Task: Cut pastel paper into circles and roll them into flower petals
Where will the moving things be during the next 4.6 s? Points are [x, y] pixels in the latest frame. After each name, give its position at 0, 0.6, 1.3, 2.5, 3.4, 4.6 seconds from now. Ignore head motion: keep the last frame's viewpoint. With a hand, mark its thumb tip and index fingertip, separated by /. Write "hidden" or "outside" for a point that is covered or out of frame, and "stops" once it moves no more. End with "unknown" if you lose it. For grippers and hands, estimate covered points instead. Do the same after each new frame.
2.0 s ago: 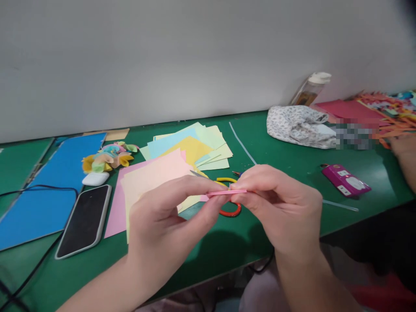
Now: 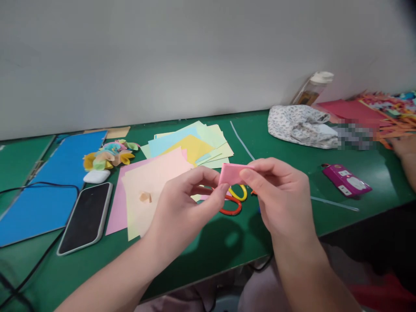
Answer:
small folded pink paper: [233, 174] [224, 178] [219, 176] [221, 179] [227, 182] [226, 188]
left hand: [227, 185]/[227, 190] [202, 178]/[223, 187] [213, 182]/[219, 147] [221, 187]/[215, 156] [208, 184]/[216, 181] [215, 190]/[221, 189]
right hand: [238, 170]/[247, 171] [226, 171]/[233, 177] [217, 183]/[220, 181] [226, 184]/[232, 184] [230, 185]/[230, 185] [227, 190]/[220, 189]

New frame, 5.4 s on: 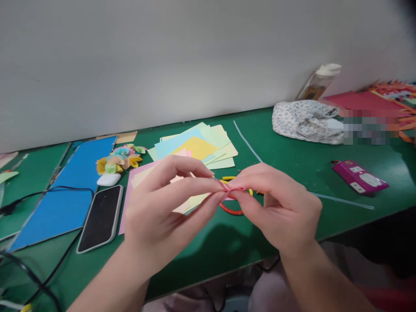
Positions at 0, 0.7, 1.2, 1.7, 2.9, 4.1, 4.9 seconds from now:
small folded pink paper: [230, 189] [223, 186] [222, 180] [222, 179] [217, 175] [216, 174] [219, 177]
left hand: [217, 191]/[227, 188] [222, 189]/[224, 160] [225, 181]/[218, 158] [224, 179]/[217, 158] [221, 174]/[210, 154] [222, 174]/[209, 155] [220, 181]/[215, 158]
right hand: [233, 187]/[228, 192] [234, 180]/[233, 187] [229, 175]/[230, 180] [226, 176]/[224, 181] [225, 185]/[224, 187] [222, 185]/[222, 189] [224, 179]/[221, 180]

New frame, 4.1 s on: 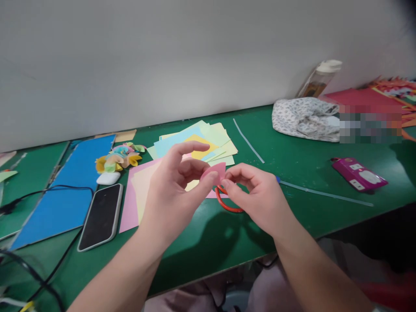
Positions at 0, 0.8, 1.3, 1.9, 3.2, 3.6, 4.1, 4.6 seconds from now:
small folded pink paper: [216, 172] [219, 175] [220, 179] [221, 178] [219, 176] [219, 176] [212, 168] [223, 167]
left hand: [221, 171]/[208, 152] [220, 178]/[215, 155] [220, 181]/[221, 159] [222, 181]/[221, 160] [219, 177]/[213, 154] [217, 177]/[213, 154] [214, 166]/[206, 147] [224, 178]/[218, 149]
right hand: [222, 182]/[222, 186] [223, 176]/[221, 177] [230, 173]/[233, 178] [231, 173]/[234, 177] [224, 187]/[224, 190] [224, 186]/[219, 188] [232, 175]/[229, 171] [235, 168]/[236, 169]

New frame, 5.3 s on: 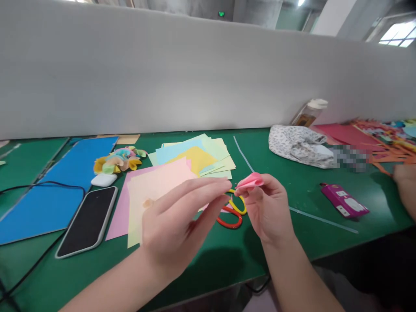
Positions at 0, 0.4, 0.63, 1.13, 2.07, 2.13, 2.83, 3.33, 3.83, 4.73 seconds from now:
small folded pink paper: [250, 181] [246, 181] [245, 178] [242, 184] [228, 190] [228, 193] [213, 204] [188, 243] [192, 235] [235, 183]
left hand: [218, 198]/[232, 188] [221, 200]/[236, 198] [221, 196]/[240, 184] [224, 203]/[251, 179] [219, 196]/[231, 180] [219, 196]/[232, 188] [213, 191]/[230, 182] [222, 203]/[230, 210] [204, 175]/[212, 162] [218, 194]/[222, 157]
right hand: [246, 183]/[249, 185] [245, 185]/[248, 187] [242, 186]/[246, 185] [252, 191]/[249, 187] [244, 193]/[232, 195] [243, 193]/[231, 196] [221, 204]/[216, 212] [196, 238]/[200, 250] [207, 227]/[204, 235] [250, 187]/[242, 190]

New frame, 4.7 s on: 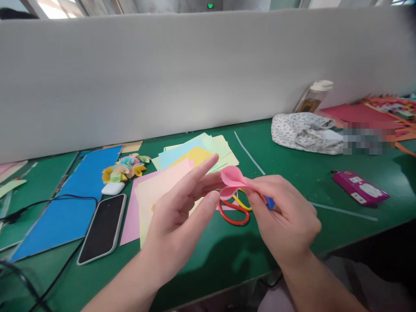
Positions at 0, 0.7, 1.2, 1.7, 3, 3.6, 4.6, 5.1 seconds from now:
small folded pink paper: [234, 181] [250, 177] [249, 183] [248, 185] [244, 178] [236, 183] [251, 182] [245, 187]
left hand: [216, 195]/[216, 156] [236, 230]/[255, 176] [233, 229]/[256, 185] [233, 232]/[246, 181] [234, 230]/[228, 166] [209, 209]/[211, 158] [258, 263]/[249, 185] [239, 245]/[233, 177]
right hand: [250, 184]/[241, 188] [253, 184]/[246, 191] [257, 183]/[249, 186] [259, 184]/[253, 189] [256, 185]/[250, 191] [253, 186]/[246, 195] [254, 188]/[248, 200] [256, 185]/[249, 196]

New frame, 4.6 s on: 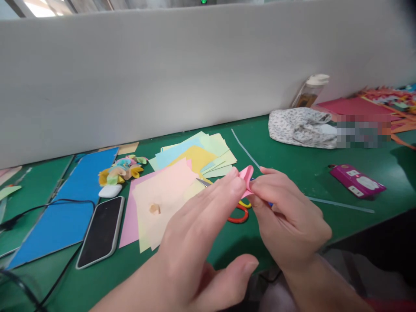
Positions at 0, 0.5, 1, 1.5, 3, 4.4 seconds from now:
small folded pink paper: [246, 180] [240, 186] [237, 178] [233, 179] [224, 200] [232, 184]
left hand: [254, 263]/[242, 184] [235, 245]/[225, 177] [234, 245]/[215, 162] [217, 214]/[223, 173] [219, 199]/[228, 203] [224, 188]/[228, 203]
right hand: [250, 186]/[244, 199] [252, 184]/[245, 195] [255, 181]/[246, 186] [250, 181]/[243, 187] [232, 196]/[228, 190] [240, 181]/[235, 183]

